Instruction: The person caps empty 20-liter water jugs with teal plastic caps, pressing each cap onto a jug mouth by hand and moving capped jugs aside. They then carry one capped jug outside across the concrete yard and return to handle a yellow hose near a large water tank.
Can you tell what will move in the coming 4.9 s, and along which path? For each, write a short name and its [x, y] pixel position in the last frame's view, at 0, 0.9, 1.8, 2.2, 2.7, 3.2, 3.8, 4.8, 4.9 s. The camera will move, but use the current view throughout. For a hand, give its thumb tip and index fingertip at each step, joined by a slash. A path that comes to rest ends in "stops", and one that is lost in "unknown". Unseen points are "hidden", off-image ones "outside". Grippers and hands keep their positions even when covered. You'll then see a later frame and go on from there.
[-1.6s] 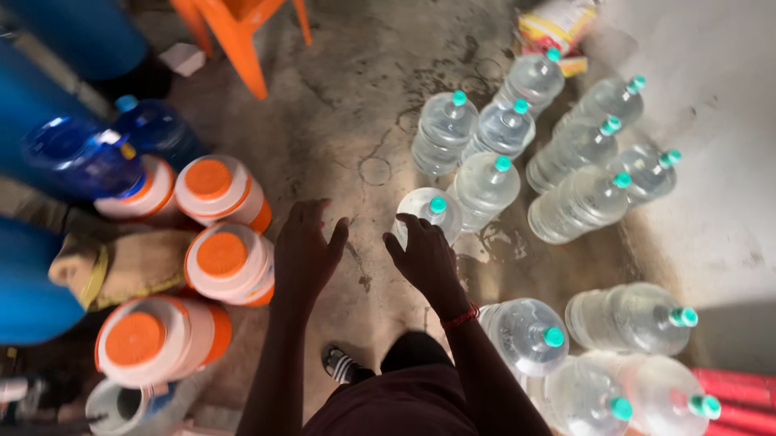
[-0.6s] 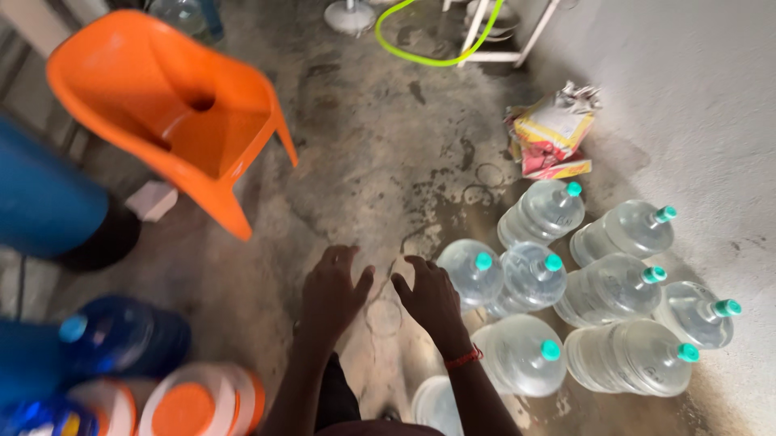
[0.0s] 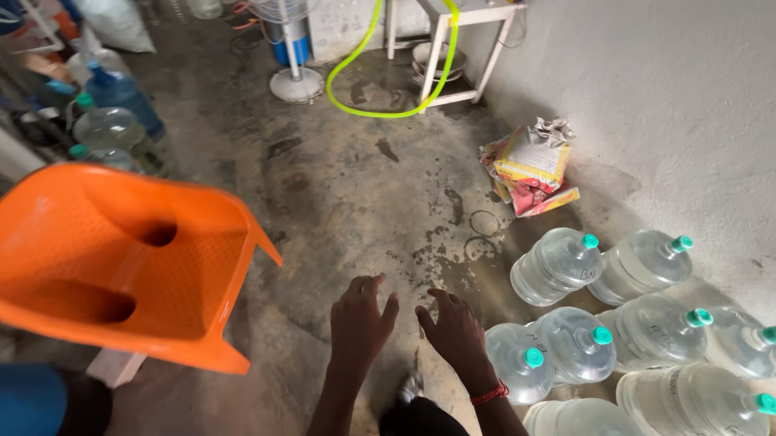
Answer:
yellow hose: [382, 115] [382, 115] [382, 115] [382, 115] [382, 115] [382, 115] [382, 115] outside outside
left hand: [394, 294]/[380, 278] [406, 116]/[396, 108] [379, 27]/[374, 23] outside outside outside outside outside outside
right hand: [418, 310]/[431, 290] [422, 135]/[433, 131] [393, 48]/[403, 50] outside outside outside outside outside outside

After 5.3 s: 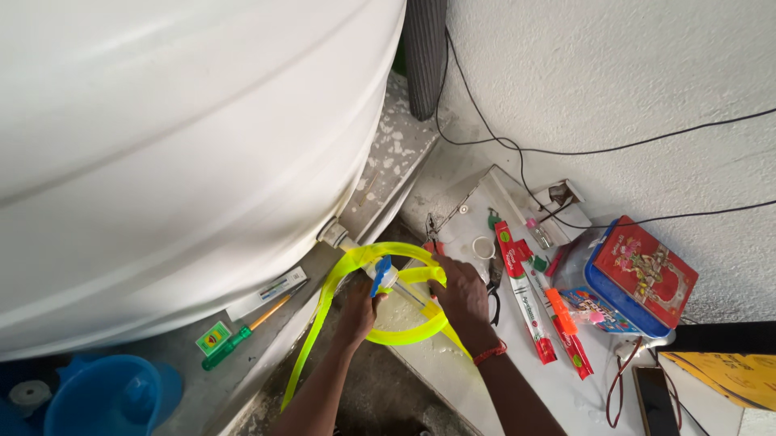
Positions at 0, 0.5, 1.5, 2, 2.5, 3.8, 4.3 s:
yellow hose: [400, 337] [408, 333] [402, 347] [399, 347] [376, 380] stops
blue valve handle: [382, 271] [382, 271] [382, 271] [382, 271] [382, 271] [378, 287] [377, 282]
left hand: [391, 288]/[383, 274] [378, 290]/[369, 279] [384, 292]/[374, 276] [373, 290]/[365, 276] [352, 327]/[349, 316] [353, 352]/[355, 343] [351, 348]/[352, 337]
right hand: [430, 283]/[437, 255] [452, 314]/[458, 297] [428, 297]/[425, 274] [464, 328]/[450, 319] [452, 365]/[437, 357] [350, 283]/[372, 293] [345, 268]/[362, 285]

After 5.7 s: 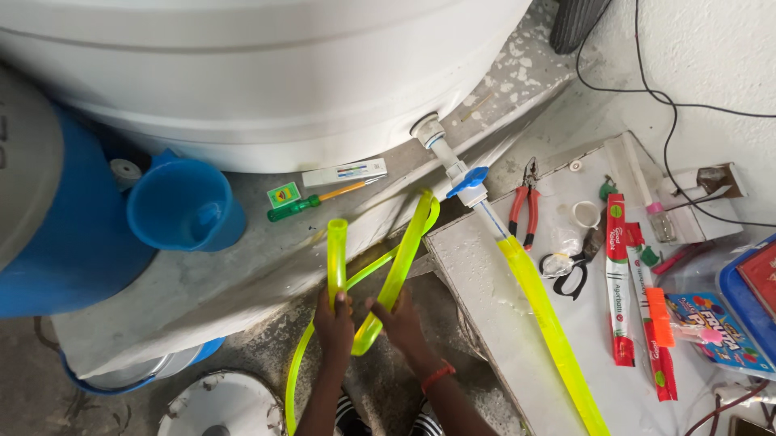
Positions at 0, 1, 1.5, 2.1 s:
yellow hose: [388, 297] [384, 339] [321, 344] [312, 272]
left hand: [342, 290]/[342, 288] [251, 354]/[231, 343] [276, 298]/[221, 297] [263, 264]/[241, 260]
right hand: [370, 303]/[388, 293] [291, 400]/[301, 337] [205, 277]/[221, 271] [242, 223]/[250, 238]

